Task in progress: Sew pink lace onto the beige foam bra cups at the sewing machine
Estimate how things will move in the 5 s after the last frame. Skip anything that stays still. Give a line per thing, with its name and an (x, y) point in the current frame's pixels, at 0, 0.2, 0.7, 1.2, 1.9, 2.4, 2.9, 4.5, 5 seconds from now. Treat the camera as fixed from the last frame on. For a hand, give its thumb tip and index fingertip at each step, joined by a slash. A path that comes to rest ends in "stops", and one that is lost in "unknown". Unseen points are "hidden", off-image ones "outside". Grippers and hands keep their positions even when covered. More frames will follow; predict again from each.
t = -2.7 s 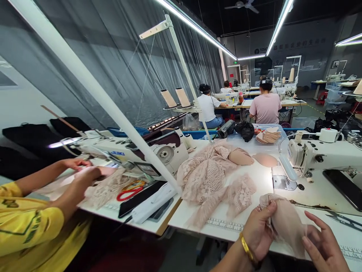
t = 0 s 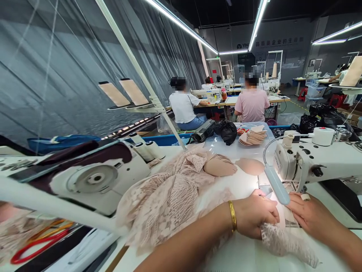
beige foam bra cup with pink lace: (281, 225) (281, 226) (279, 214) (278, 210) (279, 209) (279, 200) (277, 199) (276, 198) (274, 196)
left hand: (270, 239)/(266, 237) (269, 236)/(265, 234) (264, 216)/(261, 219) (260, 210)/(262, 216) (268, 204)/(265, 213) (272, 200)/(271, 209) unknown

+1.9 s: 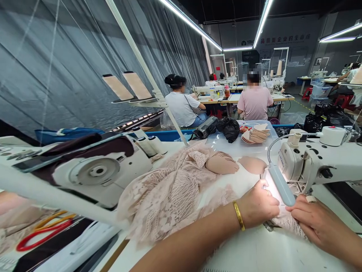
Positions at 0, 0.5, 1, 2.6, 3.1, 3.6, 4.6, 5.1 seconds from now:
beige foam bra cup with pink lace: (282, 209) (281, 200) (279, 199) (278, 198) (277, 196) (276, 196) (274, 195) (269, 178)
left hand: (270, 204)/(267, 213) (275, 200)/(272, 209) unknown
right hand: (299, 216)/(298, 227) (301, 202)/(291, 201) (303, 205)/(290, 198) (297, 205)/(281, 196) (299, 199)/(292, 196) (299, 200)/(291, 196) (295, 208)/(288, 212) unknown

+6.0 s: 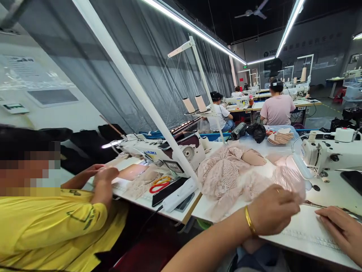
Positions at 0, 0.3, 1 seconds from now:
beige foam bra cup with pink lace: (288, 183) (306, 232) (295, 222)
left hand: (286, 212)/(291, 212) (292, 242)/(296, 239) (285, 197)/(284, 203)
right hand: (320, 219)/(315, 214) (327, 218)/(319, 211) (304, 205)/(302, 207)

